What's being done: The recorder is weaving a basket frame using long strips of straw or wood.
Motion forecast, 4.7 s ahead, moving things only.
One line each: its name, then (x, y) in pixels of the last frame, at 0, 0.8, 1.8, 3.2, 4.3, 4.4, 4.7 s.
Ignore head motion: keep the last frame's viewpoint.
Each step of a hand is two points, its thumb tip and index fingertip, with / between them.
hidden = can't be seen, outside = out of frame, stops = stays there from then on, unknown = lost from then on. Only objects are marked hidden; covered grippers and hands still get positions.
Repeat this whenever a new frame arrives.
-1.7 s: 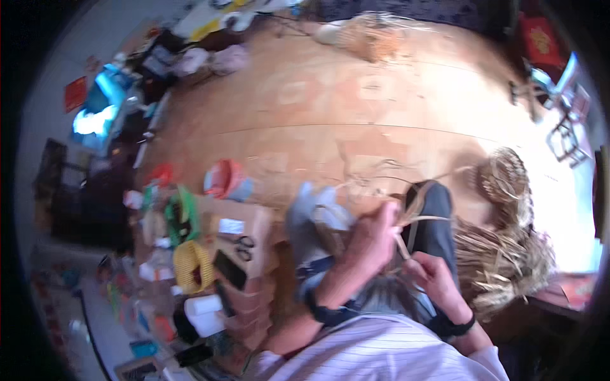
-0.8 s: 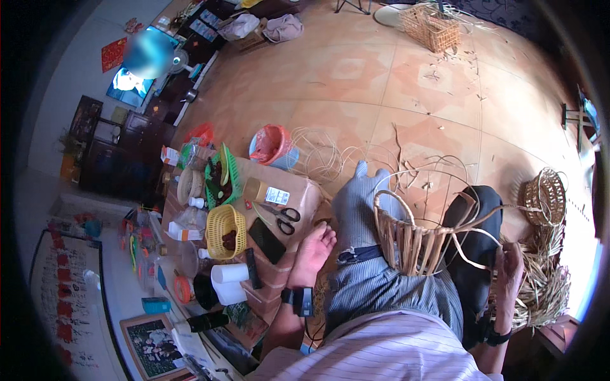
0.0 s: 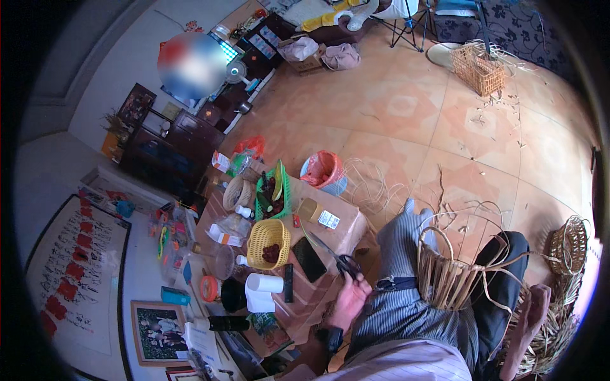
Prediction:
partly woven basket frame: (456, 262) (456, 262) (456, 275) (455, 265) stops
black-handled scissors: (340, 260) (532, 313) (507, 294) (483, 261) (331, 243) (333, 243) (336, 241)
short straw strip: (491, 297) (491, 297) (485, 228) hidden hidden hidden hidden
left hand: (344, 273)/(355, 278) (473, 319)/(465, 320) (482, 261)/(493, 240) (477, 297)/(480, 273) (330, 250)/(328, 248) stops
right hand: (526, 296)/(529, 299) (500, 348)/(508, 313) (485, 322)/(503, 299) (478, 298)/(492, 262) (475, 301)/(477, 295) (477, 300)/(480, 295) (485, 297)/(487, 292)

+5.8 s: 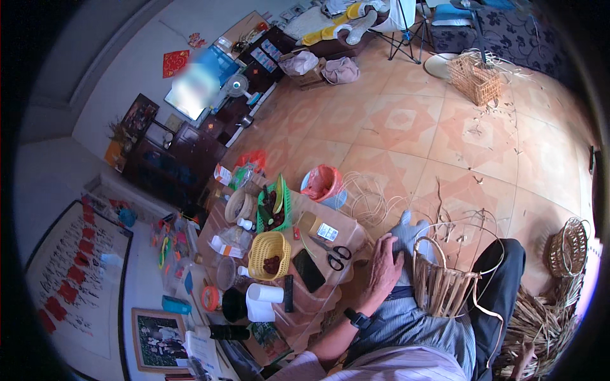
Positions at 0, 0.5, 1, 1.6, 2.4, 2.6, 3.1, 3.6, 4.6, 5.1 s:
partly woven basket frame: (449, 273) (449, 273) (449, 273) (440, 266) (431, 265) (429, 264) (425, 263) (422, 272) (444, 267) (444, 267)
long straw strip: hidden hidden hidden (504, 369) (485, 380) (483, 379) outside outside (490, 314) (509, 345)
left hand: (401, 254)/(395, 237) (399, 252)/(397, 233) (406, 254)/(404, 235) (385, 242)/(380, 220) (385, 239)/(377, 220) unknown
right hand: (530, 331)/(531, 328) (510, 325)/(509, 322) (494, 308)/(493, 309) (507, 367)/(505, 366) (494, 379)/(485, 379) (490, 378)/(482, 379) outside (445, 379)/(446, 377) (490, 327)/(498, 313) (479, 331)/(485, 326)

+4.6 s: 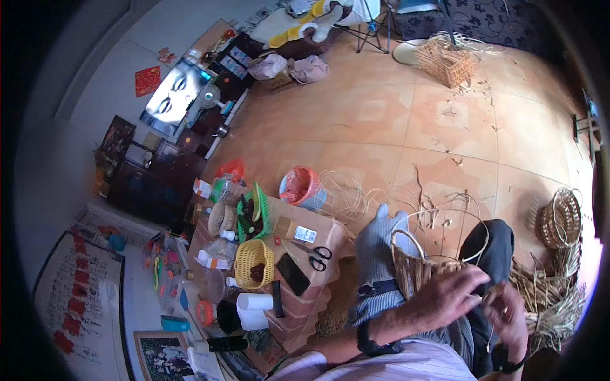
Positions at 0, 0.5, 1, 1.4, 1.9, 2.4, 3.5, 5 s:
long straw strip: (484, 299) (509, 328) (506, 342) (497, 352) (484, 327) (458, 313) (457, 303) (442, 307)
tied bundle of dried straw: (548, 305) (548, 305) (538, 320) (538, 319) (551, 303) stops
left hand: (475, 299)/(482, 279) (452, 308)/(468, 304) (426, 345)/(430, 348) (372, 302)/(369, 303) (423, 317)/(430, 315) (442, 260)/(442, 251) (436, 270)/(439, 247) (427, 314)/(439, 301)
right hand: (487, 311)/(493, 296) (476, 317)/(482, 311) (541, 325)/(534, 337) unknown

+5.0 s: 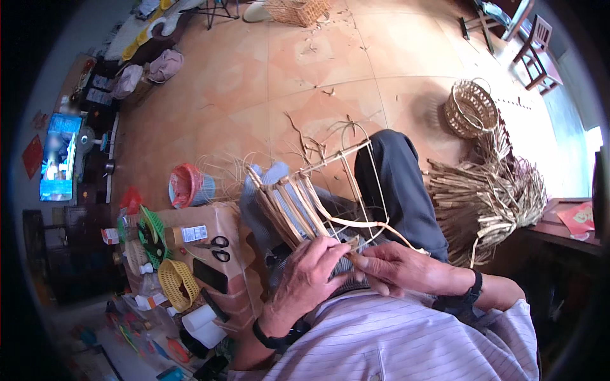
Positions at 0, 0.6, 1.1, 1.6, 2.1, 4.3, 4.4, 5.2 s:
partly woven basket frame: (319, 195) (315, 191) (326, 209) (327, 213) (329, 215) (331, 216) (331, 216) (325, 216)
long straw strip: (355, 252) (396, 242) (374, 193) (337, 160) (353, 165) (338, 167) (337, 167) (365, 157)
left hand: (344, 264)/(348, 247) (333, 241)/(329, 233) (303, 178)/(299, 167) (300, 182)/(298, 182) (312, 183)/(304, 186) (315, 188)/(305, 179) (315, 190)/(305, 179) (327, 192)/(319, 180)
right hand: (359, 260)/(363, 284) (348, 248)/(347, 232) (324, 211)/(327, 195) (285, 154)/(292, 154) (344, 154)/(355, 162) (335, 164)/(331, 157) (337, 166)/(333, 159) (340, 217)/(342, 199)

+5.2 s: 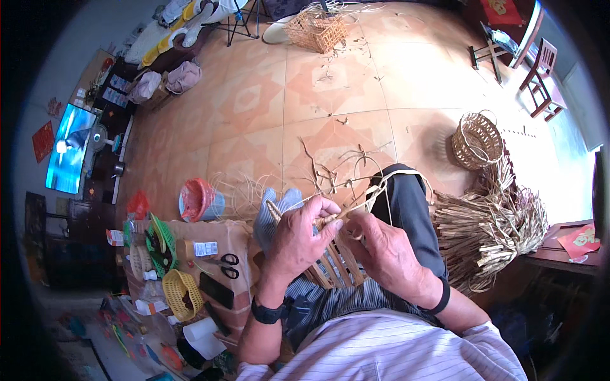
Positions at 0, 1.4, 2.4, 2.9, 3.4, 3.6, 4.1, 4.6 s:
long straw strip: (376, 190) (352, 238) (355, 129) (338, 198) (345, 199) (361, 184) (354, 221) (354, 233)
left hand: (340, 222)/(332, 210) (336, 229)/(334, 221) (341, 224)/(334, 224) (340, 217)/(331, 226) (336, 215)/(333, 217) (339, 219)/(334, 216) (344, 230)/(339, 223) (344, 230)/(340, 222)
right hand: (350, 245)/(354, 228) (362, 246)/(369, 255) (429, 48)/(387, 33) (351, 252)/(355, 240) (378, 230)/(371, 255) (393, 158)/(367, 174) (356, 248)/(356, 233) (362, 246)/(372, 246)

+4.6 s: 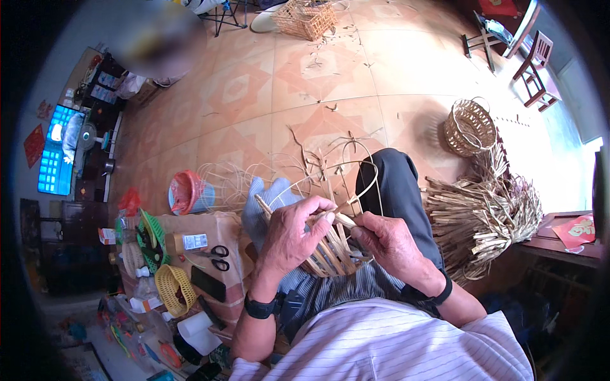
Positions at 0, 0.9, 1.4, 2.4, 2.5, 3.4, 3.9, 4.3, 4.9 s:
partly woven basket frame: (326, 231) (332, 228) (331, 227) (330, 221) (329, 221) (322, 216) (329, 220) (327, 219) (324, 226)
long straw strip: (345, 221) (405, 135) (356, 121) (363, 220) (363, 222) (341, 220) (347, 230) (344, 228) (377, 234)
left hand: (334, 217)/(330, 210) (336, 206)/(331, 204) (346, 205)/(348, 186) (354, 202)/(344, 202) (353, 200)/(343, 200) (326, 176)/(311, 184) (329, 178)/(316, 188) (327, 180)/(314, 191) (330, 219)/(324, 198)
right hand: (353, 234)/(364, 234) (513, 91)/(499, 70) (381, 89)/(372, 88) (367, 237)/(372, 239) (371, 248)/(376, 249) (367, 264)/(357, 250) (364, 278)/(369, 272) (361, 279)/(368, 277) (339, 204)/(338, 231)

